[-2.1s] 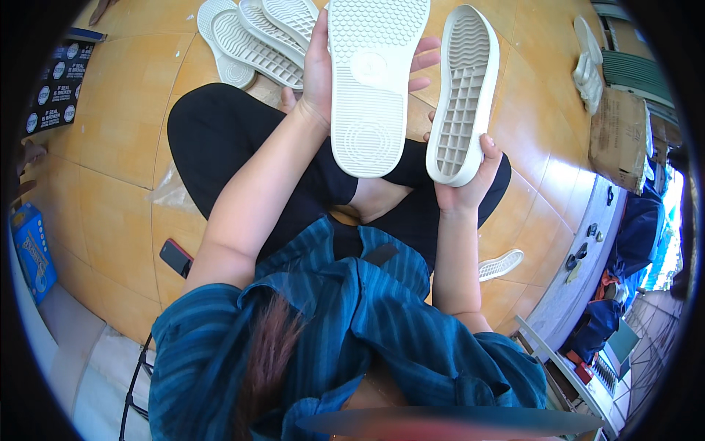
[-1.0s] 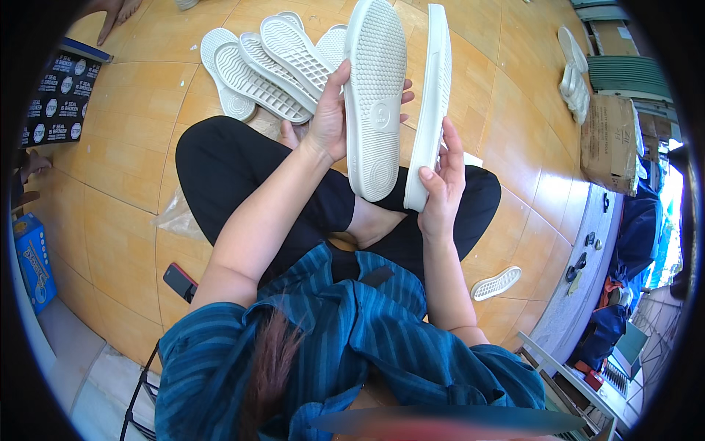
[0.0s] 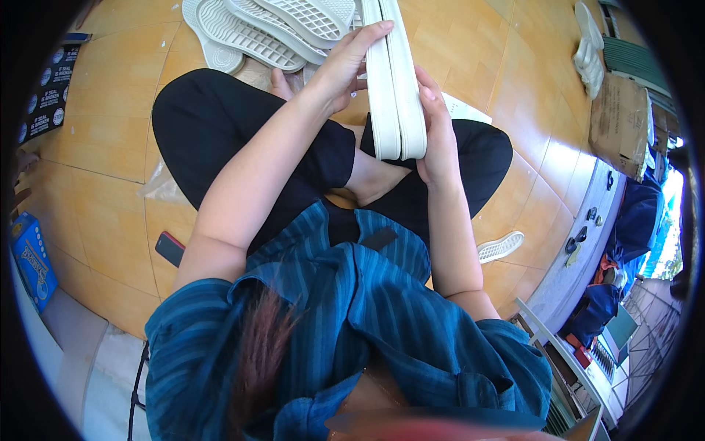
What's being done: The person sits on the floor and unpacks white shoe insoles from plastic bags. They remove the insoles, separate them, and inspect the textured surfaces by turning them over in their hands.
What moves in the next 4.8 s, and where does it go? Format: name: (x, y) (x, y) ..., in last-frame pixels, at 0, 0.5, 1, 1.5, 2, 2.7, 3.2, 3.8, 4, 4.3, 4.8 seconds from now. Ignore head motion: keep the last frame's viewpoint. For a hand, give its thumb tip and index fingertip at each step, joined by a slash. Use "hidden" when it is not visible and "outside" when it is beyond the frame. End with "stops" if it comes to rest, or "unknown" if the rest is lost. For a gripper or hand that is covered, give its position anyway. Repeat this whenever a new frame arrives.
white rubber shoe sole: (380, 72) (377, 73) (385, 74) (374, 66) (377, 67) (439, 37) (452, 47) stops
white rubber shoe sole: (408, 74) (403, 74) (412, 75) (404, 67) (409, 70) (418, 48) (421, 51) (421, 51) (421, 51) (421, 51) hidden
white rubber shoe sole: (308, 13) (308, 13) (308, 13) (308, 13) (308, 13) (308, 13) (307, 9) (417, 74) (414, 69) (407, 64) (417, 45)
left hand: (388, 26)/(389, 40) (382, 26)/(385, 44) (383, 39)/(408, 57) (386, 43)/(407, 58) (379, 37)/(404, 53) (395, 55)/(391, 51) (262, 2)/(267, 5) (387, 41)/(398, 60) (389, 34)/(401, 54) (383, 23)/(403, 45) (417, 71)/(408, 39)
right hand: (426, 88)/(409, 68) (392, 108)/(405, 70) (432, 84)/(408, 67) (442, 73)/(396, 64) (440, 75)/(398, 69) (438, 54)/(433, 57) (291, 35)/(306, 17) (408, 134)/(406, 103) (381, 150)/(404, 101) (379, 142)/(411, 93) (409, 118)/(422, 104)

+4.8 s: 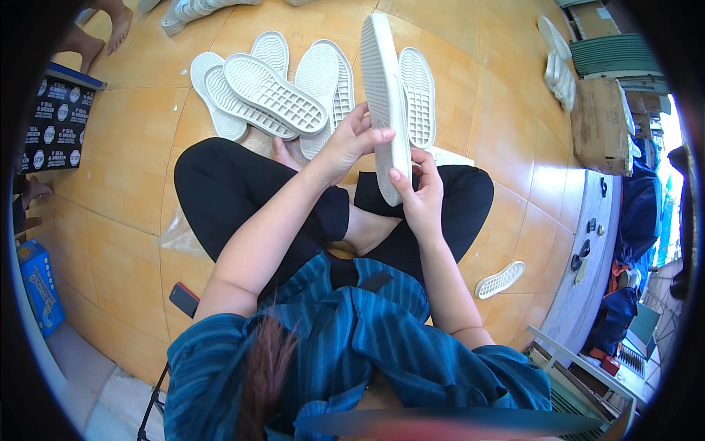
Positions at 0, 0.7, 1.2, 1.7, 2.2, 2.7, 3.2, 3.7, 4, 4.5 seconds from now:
white rubber shoe sole: (387, 108) (407, 128) (393, 144) (400, 144) (392, 121) (388, 117) (386, 117) (388, 123) (385, 117) (357, 120)
left hand: (390, 130)/(383, 101) (401, 148)/(406, 113) (385, 115)/(383, 105) (380, 112)/(386, 123) (370, 102)/(376, 84) (357, 93)/(371, 92) (354, 90)/(365, 90) (362, 99)/(379, 100) (357, 98)/(377, 98) (308, 79)/(373, 76)
right hand: (390, 172)/(402, 158) (412, 158)/(386, 164) (408, 157)/(370, 160) (417, 150)/(389, 148) (425, 149)/(397, 139) (438, 145)/(406, 128) (438, 144)/(404, 128) (379, 185)/(408, 126) (377, 187)/(403, 123) (418, 159)/(416, 133)

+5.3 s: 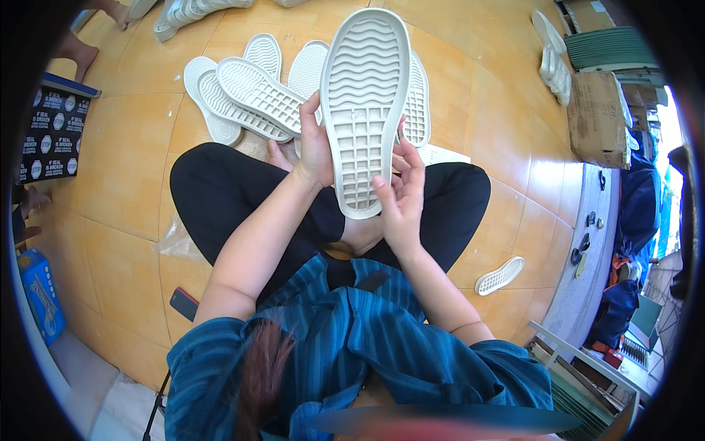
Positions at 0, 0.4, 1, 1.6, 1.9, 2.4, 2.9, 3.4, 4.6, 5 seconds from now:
white rubber shoe sole: (365, 112) (447, 126) (490, 237) stops
white rubber shoe sole: (307, 73) (307, 73) (307, 73) (312, 95) (321, 106) (299, 100) (300, 98) (322, 90) (386, 129) (382, 140)
left hand: (314, 89)/(386, 91) (377, 121)/(387, 120) (341, 111)/(350, 111) (291, 79)/(296, 74) (315, 80)/(318, 82) (259, 85)/(315, 73) (266, 88)/(321, 75) (321, 73)/(329, 79) (397, 145)/(398, 113) (380, 114)/(378, 103)
right hand: (375, 178)/(403, 142) (442, 174)/(469, 148) (500, 196)/(516, 193) (318, 144)/(329, 129) (349, 135)/(359, 121) (347, 141)/(351, 126) (357, 150)/(358, 138) (385, 128)/(358, 121) (406, 145)/(383, 148) (406, 136)/(377, 141)

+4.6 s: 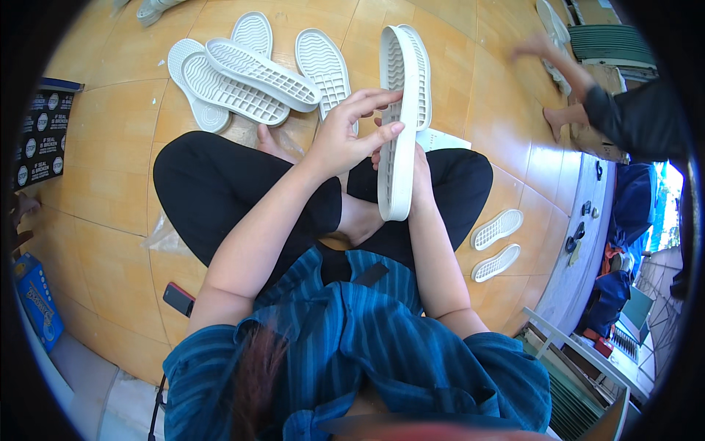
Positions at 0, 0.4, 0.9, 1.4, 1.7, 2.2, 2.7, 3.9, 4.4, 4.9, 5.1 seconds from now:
white rubber shoe sole: (398, 121) (391, 130) (381, 127) (372, 101) (376, 99) (331, 95) (325, 110) (341, 81) (361, 75) (397, 56) (481, 28)
left hand: (399, 132)/(400, 96) (381, 97)/(378, 84) (358, 85)/(371, 88) (337, 71)/(354, 70) (335, 69)/(358, 67) (310, 67)/(351, 74) (294, 78)/(338, 79) (306, 60)/(353, 55) (331, 79)/(370, 76) (353, 83)/(373, 76) (327, 83)/(340, 81)
right hand: (408, 130)/(382, 133) (408, 121)/(377, 125) (405, 127)/(391, 116) (431, 115)/(392, 102) (415, 126)/(392, 107) (384, 138)/(380, 116) (379, 132)/(376, 104) (392, 151)/(387, 123) (409, 141)/(416, 108) (372, 131)/(402, 91) (409, 91)/(445, 67)

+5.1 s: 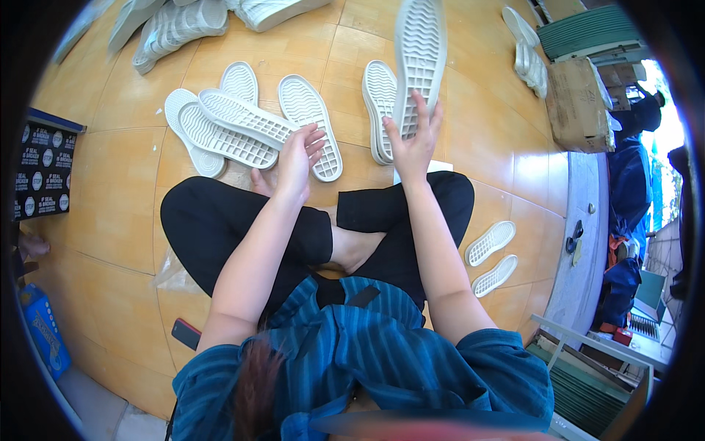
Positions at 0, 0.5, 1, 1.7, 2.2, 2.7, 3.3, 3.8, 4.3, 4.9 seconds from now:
white rubber shoe sole: (419, 61) (375, 114) stops
white rubber shoe sole: (308, 119) (308, 119) (330, 122) (317, 127) (360, 111) (355, 138) (360, 154) (351, 128) (352, 129) (321, 136)
left hand: (309, 127)/(320, 123) (316, 134)/(326, 130) (313, 119)/(299, 120) (295, 113)/(319, 112) (358, 144)/(336, 113) (361, 151)/(349, 107) (338, 126)/(342, 130) (314, 111)/(326, 104) (307, 110)/(331, 105) (281, 109)/(329, 102)
right hand: (383, 125)/(412, 97) (322, 172)/(336, 139) (353, 157)/(353, 142) (343, 172)/(346, 157) (369, 163)/(375, 151) (373, 164)/(340, 172) (378, 157)/(350, 159) (390, 151)/(365, 142) (359, 175)/(367, 140) (367, 161)/(355, 146)

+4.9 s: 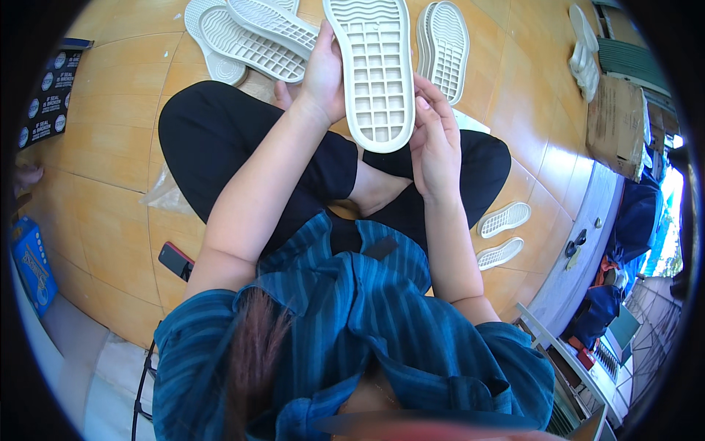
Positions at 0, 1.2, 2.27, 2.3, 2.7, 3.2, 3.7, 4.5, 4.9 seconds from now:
white rubber shoe sole: (374, 57) (401, 49) (450, 44) stops
white rubber shoe sole: (275, 24) (275, 24) (275, 24) (275, 24) (305, 17) (361, 46) (420, 44) (417, 82) (412, 84)
left hand: (330, 19)/(388, 25) (343, 25)/(395, 41) (367, 51)/(375, 52) (364, 47)/(372, 47) (302, 18)/(283, 26) (365, 26)/(375, 36) (398, 52)/(390, 35) (408, 63)/(403, 38) (381, 50)/(380, 56)
right hand: (424, 98)/(411, 78) (435, 102)/(426, 105) (403, 65)/(420, 45) (380, 64)/(395, 40) (347, 54)/(356, 49) (378, 113)/(403, 82) (398, 109)/(411, 96) (419, 96)/(387, 94) (423, 100)/(385, 89)

